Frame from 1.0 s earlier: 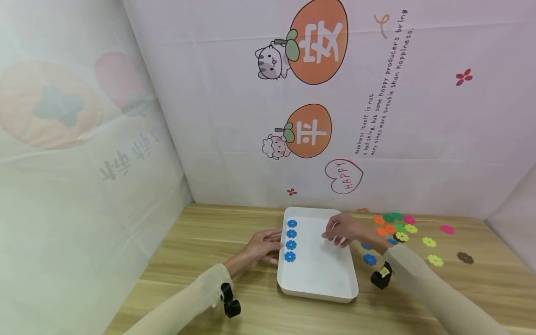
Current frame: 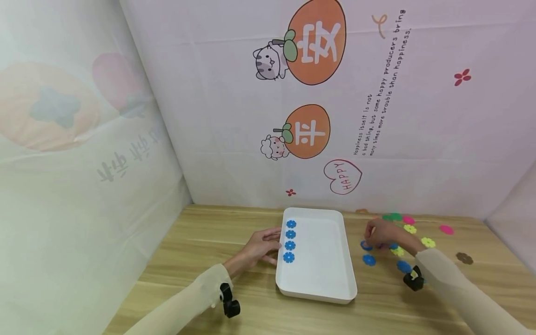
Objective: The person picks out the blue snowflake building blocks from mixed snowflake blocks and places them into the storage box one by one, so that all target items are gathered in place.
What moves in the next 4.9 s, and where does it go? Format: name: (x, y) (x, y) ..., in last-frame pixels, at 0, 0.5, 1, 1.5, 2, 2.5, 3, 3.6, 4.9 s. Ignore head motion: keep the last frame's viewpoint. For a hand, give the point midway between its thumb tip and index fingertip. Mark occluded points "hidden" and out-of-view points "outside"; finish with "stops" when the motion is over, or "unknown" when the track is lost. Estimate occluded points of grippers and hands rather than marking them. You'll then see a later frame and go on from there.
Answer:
blue snowflake block: (366, 246) (365, 245) (365, 242) (361, 238) (359, 227) (352, 222) (334, 227) (313, 240) (291, 263)
right hand: (373, 242) (373, 246) (373, 243) (370, 234) (366, 226) (360, 219) (342, 225) (321, 237) (301, 260)

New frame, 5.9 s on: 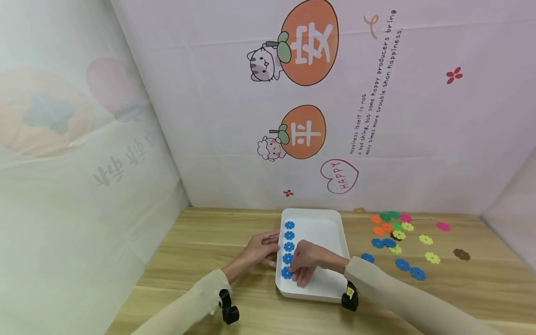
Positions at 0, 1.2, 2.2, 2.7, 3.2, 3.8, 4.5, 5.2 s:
blue snowflake block: (368, 258) (368, 258) (368, 258) (368, 258) (367, 258) (366, 256) (362, 240) (346, 229)
right hand: (295, 271) (312, 250) (357, 228) (367, 244) (370, 256) (370, 255) (369, 238) (352, 224)

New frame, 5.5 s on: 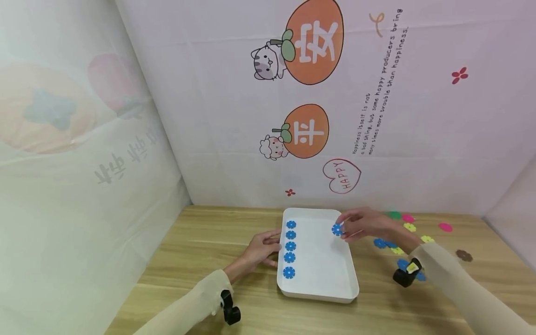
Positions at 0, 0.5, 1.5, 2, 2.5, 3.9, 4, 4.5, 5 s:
blue snowflake block: (338, 230) (318, 242) (296, 285) (290, 287) stops
right hand: (344, 226) (325, 239) (303, 281) (299, 284) (298, 284) (365, 231) (371, 233) (386, 238) (385, 241)

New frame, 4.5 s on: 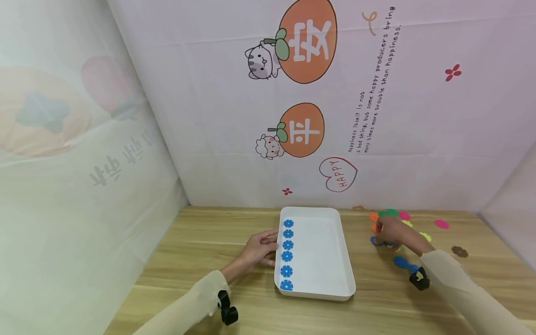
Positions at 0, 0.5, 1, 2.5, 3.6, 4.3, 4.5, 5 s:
blue snowflake block: (376, 241) (374, 238) (375, 238) (332, 211) (304, 223) stops
right hand: (382, 236) (381, 238) (382, 239) (339, 210) (311, 221) stops

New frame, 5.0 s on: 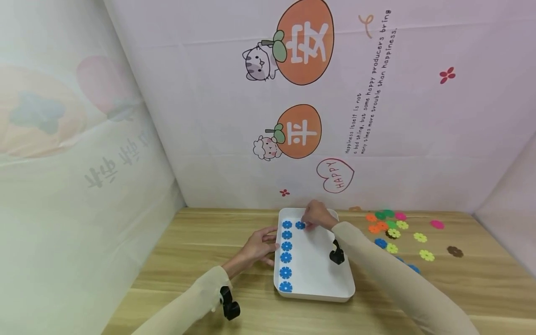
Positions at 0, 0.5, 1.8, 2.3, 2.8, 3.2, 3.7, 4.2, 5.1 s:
blue snowflake block: (381, 243) (381, 243) (381, 243) (379, 243) (366, 222) (331, 215) (305, 229) (300, 235) (300, 235)
right hand: (308, 220) (309, 218) (377, 228) (383, 242) (370, 222) (337, 213) (312, 226) (309, 233) (336, 223)

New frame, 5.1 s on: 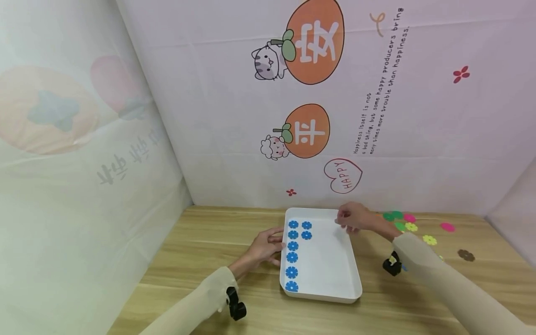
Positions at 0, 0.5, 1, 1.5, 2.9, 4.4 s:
blue snowflake block: (405, 267) (405, 267) (403, 263) (391, 257) (391, 257) hidden
blue snowflake block: (422, 274) (422, 274) (422, 274) (407, 261) (326, 230) (307, 246)
right hand: (343, 224) (397, 244) (419, 267) (411, 255) (335, 228) (321, 236)

